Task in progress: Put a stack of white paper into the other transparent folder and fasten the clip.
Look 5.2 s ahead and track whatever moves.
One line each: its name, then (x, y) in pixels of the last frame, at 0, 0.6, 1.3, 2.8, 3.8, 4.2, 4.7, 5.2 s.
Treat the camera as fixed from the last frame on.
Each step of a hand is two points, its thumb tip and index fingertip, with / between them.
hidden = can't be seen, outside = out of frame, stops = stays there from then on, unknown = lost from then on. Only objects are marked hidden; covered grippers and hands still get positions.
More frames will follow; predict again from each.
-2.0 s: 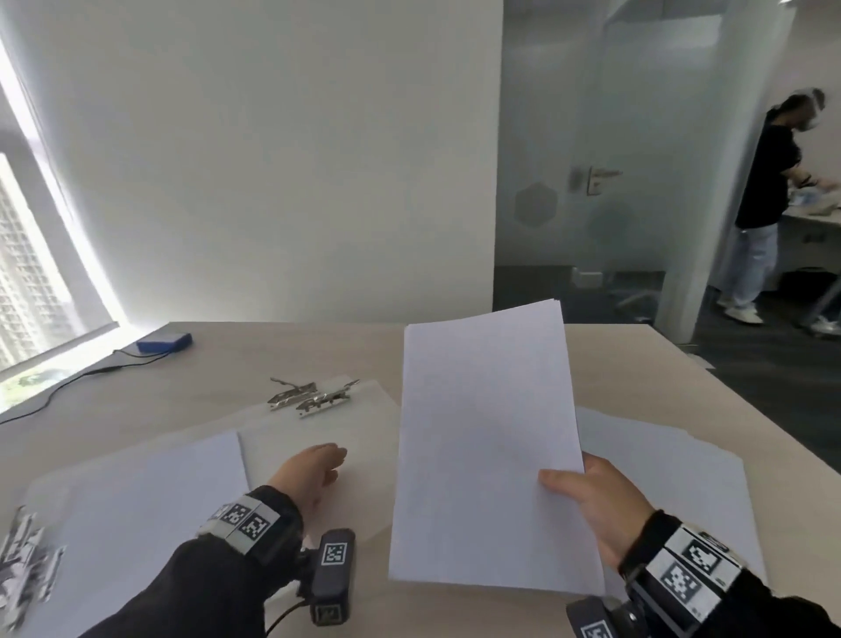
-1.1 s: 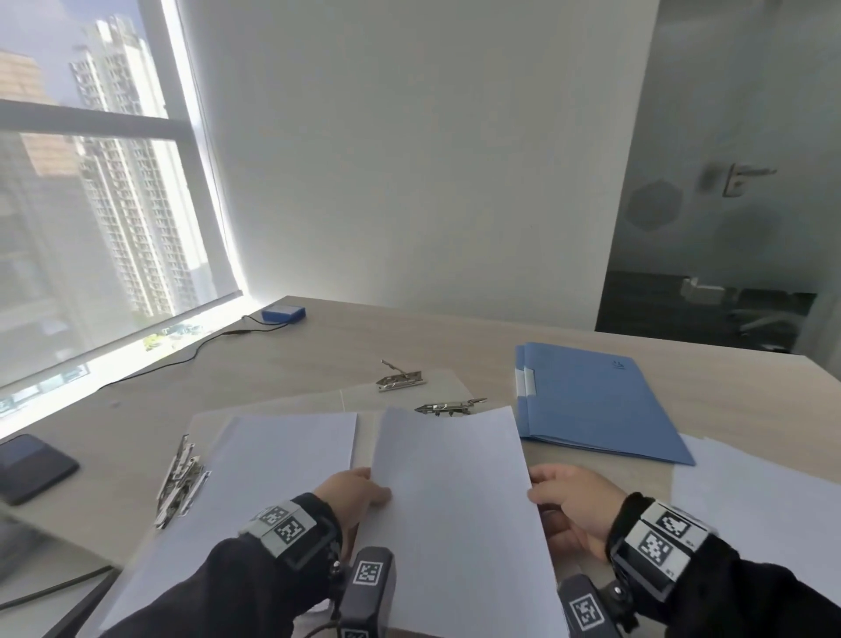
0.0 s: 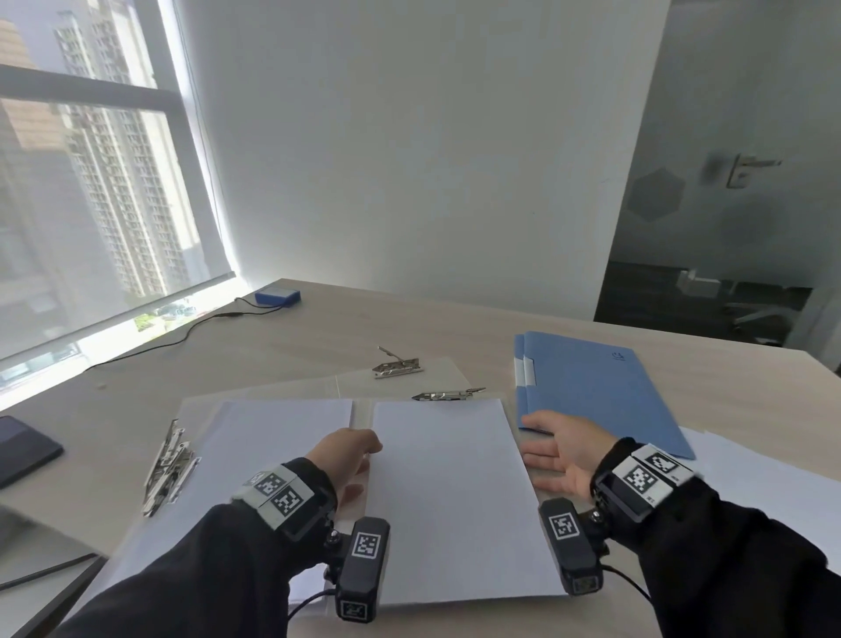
stack of white paper: (455, 497) (440, 498) (441, 495) (441, 495) (578, 390) (636, 405) (679, 432) hidden
transparent clip folder: (355, 505) (355, 505) (355, 505) (355, 505) (469, 385) (526, 390) (627, 390) (634, 386)
left hand: (373, 445)/(376, 446) (376, 452)/(381, 444) (379, 453)/(382, 437) (385, 454)/(384, 442) (463, 452)/(484, 493) (482, 436)/(483, 452) (578, 435)/(564, 377) (591, 415)/(588, 375)
right hand: (522, 418)/(520, 423) (473, 378)/(471, 380) (448, 416)/(419, 383) (543, 450)/(536, 442) (679, 464)/(648, 420) (733, 490)/(702, 447) (724, 475)/(702, 439) (728, 423)/(698, 421)

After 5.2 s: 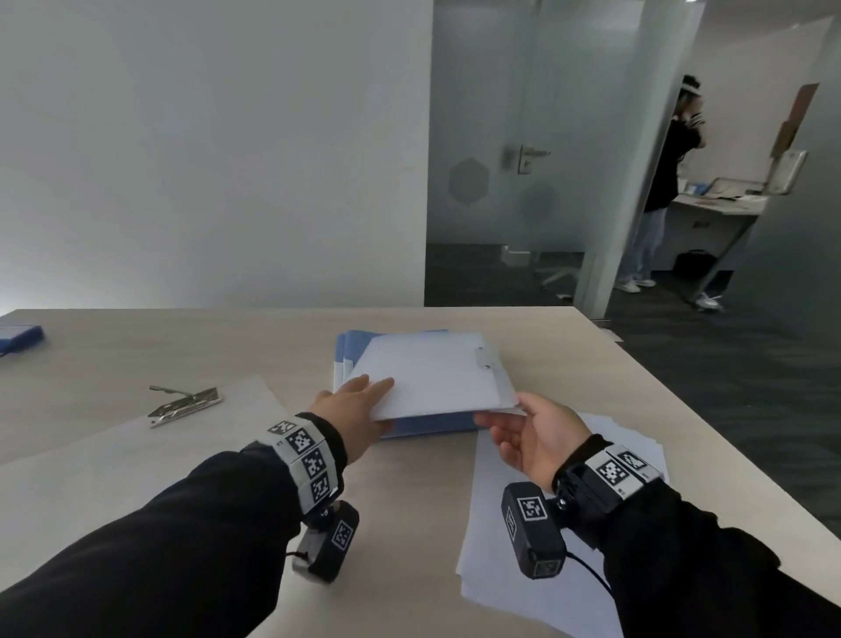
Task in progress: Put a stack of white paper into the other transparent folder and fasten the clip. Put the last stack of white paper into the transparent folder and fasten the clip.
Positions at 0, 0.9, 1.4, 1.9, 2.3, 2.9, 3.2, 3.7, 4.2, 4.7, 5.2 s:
transparent clip folder: (431, 375) (395, 373) stops
stack of white paper: (552, 506) (552, 506) (574, 532) (585, 536) (612, 501) (589, 537) (600, 538) (632, 453) (635, 463) (368, 433) (78, 505)
left hand: (393, 416)/(390, 372) (524, 516)/(498, 475) (545, 492)/(518, 474) (539, 496)/(528, 475) (560, 478)/(556, 473) (549, 507)/(523, 478) (539, 491)/(514, 459) (551, 416)/(565, 413) (557, 476)/(575, 468) (265, 468)/(288, 461) outside
right hand: (505, 395)/(484, 398) (727, 512)/(705, 506) (744, 546)/(713, 544) (731, 573)/(694, 549) (749, 521)/(720, 496) (722, 543)/(707, 535) (698, 534)/(675, 517) (766, 479)/(746, 448) (719, 517)/(701, 502) (462, 492)/(448, 495) (170, 537)/(157, 532)

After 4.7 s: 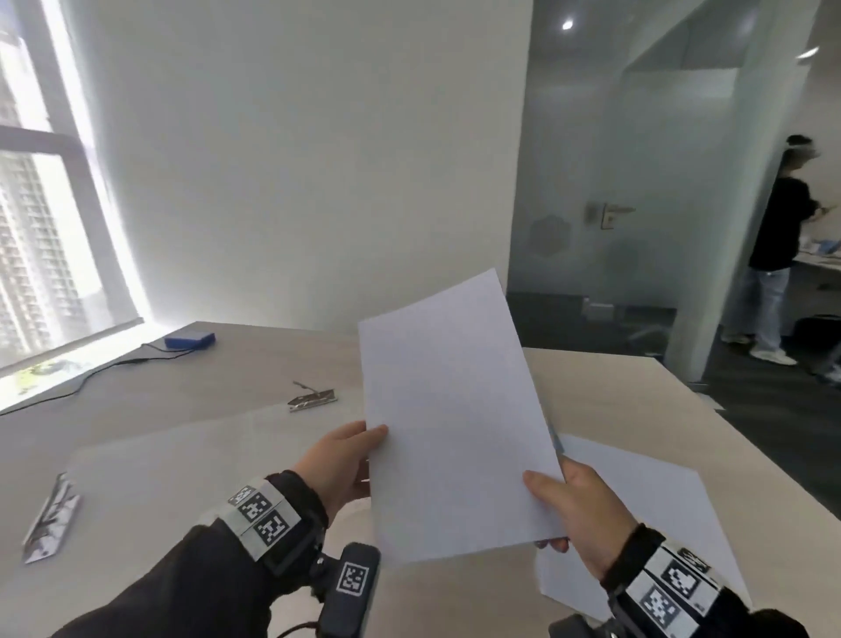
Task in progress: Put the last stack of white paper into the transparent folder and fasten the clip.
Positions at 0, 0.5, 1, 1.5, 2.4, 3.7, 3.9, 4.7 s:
stack of white paper: (453, 424) (229, 447) (80, 518) (81, 527) (70, 533) (104, 506) stops
stack of white paper: (650, 506) (650, 506) (650, 506) (650, 506) (650, 506) (650, 506) (650, 506) outside
transparent clip folder: (197, 474) (197, 474) (197, 474) (197, 474) (269, 468) (268, 481) stops
left hand: (384, 431)/(397, 431) (72, 587)/(106, 556) outside outside/(14, 510) (29, 571)/(20, 545) (453, 502)/(463, 499) (535, 511)/(537, 495) outside/(825, 629)
right hand: (525, 472)/(514, 474) (314, 474)/(306, 469) (208, 518)/(199, 514) (205, 525)/(202, 522) (206, 526)/(204, 525) (573, 492)/(559, 479) (704, 521)/(684, 509) outside

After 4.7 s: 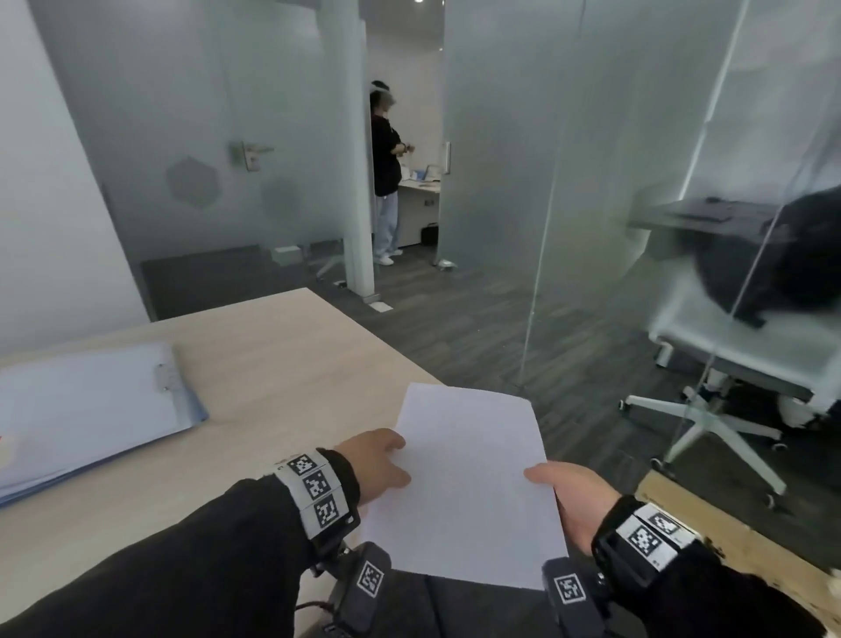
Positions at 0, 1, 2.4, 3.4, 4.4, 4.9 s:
stack of white paper: (467, 484) (407, 371) outside (21, 531) outside outside
left hand: (404, 479)/(399, 442) (323, 408)/(342, 402) outside outside outside outside
right hand: (530, 476)/(515, 479) (443, 407)/(434, 394) outside (67, 523)/(55, 521) outside outside

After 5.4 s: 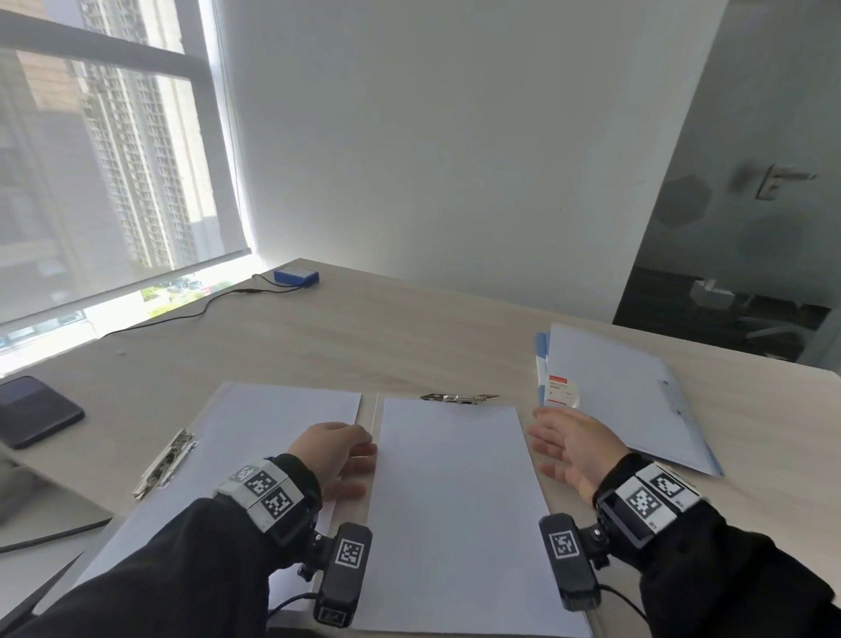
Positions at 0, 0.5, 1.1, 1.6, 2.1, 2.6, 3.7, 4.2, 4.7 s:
stack of white paper: (236, 454) (236, 454) (236, 454) (236, 454) (236, 454) (236, 454) (439, 347) hidden hidden
stack of white paper: (457, 510) (457, 510) (457, 510) (457, 510) (457, 510) (463, 500) (639, 454) hidden hidden
transparent clip folder: (357, 500) (357, 500) (357, 500) (357, 500) (357, 500) (360, 501) (521, 418) (658, 419) (637, 362)
left hand: (368, 437)/(374, 442) (362, 437)/(368, 442) (359, 437)/(368, 443) (358, 438)/(367, 442) (358, 440)/(365, 445) (366, 451)/(371, 457) (487, 488)/(487, 463) (560, 441)/(568, 440) (579, 362)/(572, 366)
right hand: (538, 417)/(529, 414) (494, 379)/(491, 379) (444, 411)/(422, 387) (436, 421)/(427, 393) (572, 484)/(556, 481) (558, 547)/(535, 552) (757, 565)/(739, 538) (817, 493)/(755, 490) (733, 413)/(729, 406)

